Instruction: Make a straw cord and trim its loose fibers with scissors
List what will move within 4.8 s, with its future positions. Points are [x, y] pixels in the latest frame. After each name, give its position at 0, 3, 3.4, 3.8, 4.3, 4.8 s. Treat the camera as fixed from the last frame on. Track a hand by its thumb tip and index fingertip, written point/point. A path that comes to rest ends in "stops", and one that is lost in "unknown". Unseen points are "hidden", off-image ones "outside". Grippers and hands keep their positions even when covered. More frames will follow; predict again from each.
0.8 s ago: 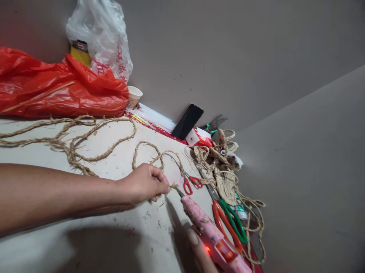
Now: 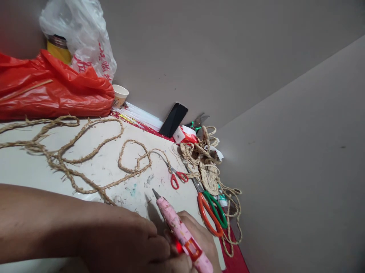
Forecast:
pink hot glue gun: [181, 234] hidden hidden hidden [192, 226] [192, 225]
long twisted straw cord: [60, 158] [52, 155] stops
left hand: outside [157, 193]/[156, 189] stops

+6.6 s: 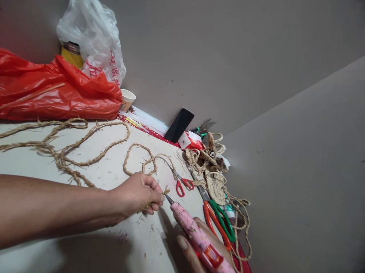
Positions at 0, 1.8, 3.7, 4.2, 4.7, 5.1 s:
pink hot glue gun: [198, 237] [188, 239] outside outside [208, 248] [190, 238]
long twisted straw cord: [62, 156] [67, 158] [67, 159] [64, 160] [62, 160] [65, 163]
left hand: [162, 201]/[160, 195] outside outside outside [191, 231]/[186, 231] [185, 272]/[186, 269]
right hand: [180, 237]/[176, 212] [178, 254]/[172, 239] outside outside [187, 248]/[180, 232] [179, 260]/[181, 240]

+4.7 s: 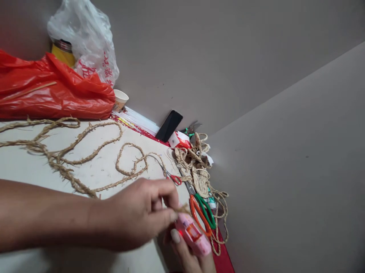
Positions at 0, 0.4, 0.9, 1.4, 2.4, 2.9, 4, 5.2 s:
pink hot glue gun: [190, 231] [176, 224] [164, 227] [161, 224] [170, 231] [165, 226] [167, 221] [169, 220]
left hand: [175, 215]/[172, 216] [171, 250]/[171, 248] [150, 250]/[151, 250] [163, 247]/[162, 239] [163, 256]/[155, 246] [151, 241]/[148, 247] [147, 231]/[148, 238] [150, 234]/[150, 235]
right hand: [173, 233]/[168, 222] [166, 243]/[168, 227] [162, 246]/[158, 234] [159, 237]/[158, 229] [164, 241]/[164, 234] [161, 235]/[160, 227] [162, 232]/[163, 226] [162, 232]/[162, 224]

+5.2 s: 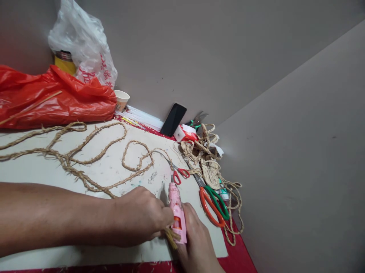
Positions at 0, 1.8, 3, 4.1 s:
pink hot glue gun: [177, 211] [239, 240] stops
long twisted straw cord: [68, 158] [99, 186] [83, 137] [85, 137]
small red-handled scissors: [178, 172] [178, 172] [205, 187] [234, 188]
left hand: [159, 224]/[159, 225] [124, 129]/[123, 128] [153, 153]/[154, 150] [169, 160]/[170, 162]
right hand: [171, 222]/[171, 216] [249, 253]/[243, 235] [210, 191]/[209, 196] [230, 181]/[217, 190]

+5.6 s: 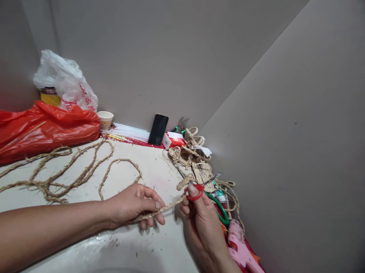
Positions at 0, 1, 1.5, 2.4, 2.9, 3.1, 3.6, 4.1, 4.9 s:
small red-handled scissors: [199, 190] [165, 203] [160, 208] [168, 203] [168, 202] [167, 200] [165, 201] [167, 200] [171, 199]
left hand: [167, 207]/[163, 210] [155, 194]/[152, 189] [150, 197]/[149, 192] [154, 187]/[157, 189] [154, 187]/[153, 186] [156, 191]/[153, 189] [156, 192]/[153, 189] [155, 193]/[156, 186] [153, 188]/[156, 183]
right hand: [190, 186]/[188, 193] [166, 211]/[173, 214] [164, 216]/[172, 221] [170, 209]/[180, 221] [169, 210]/[179, 221] [168, 208]/[178, 216] [166, 209]/[175, 217] [168, 209]/[177, 215] [174, 206]/[186, 225]

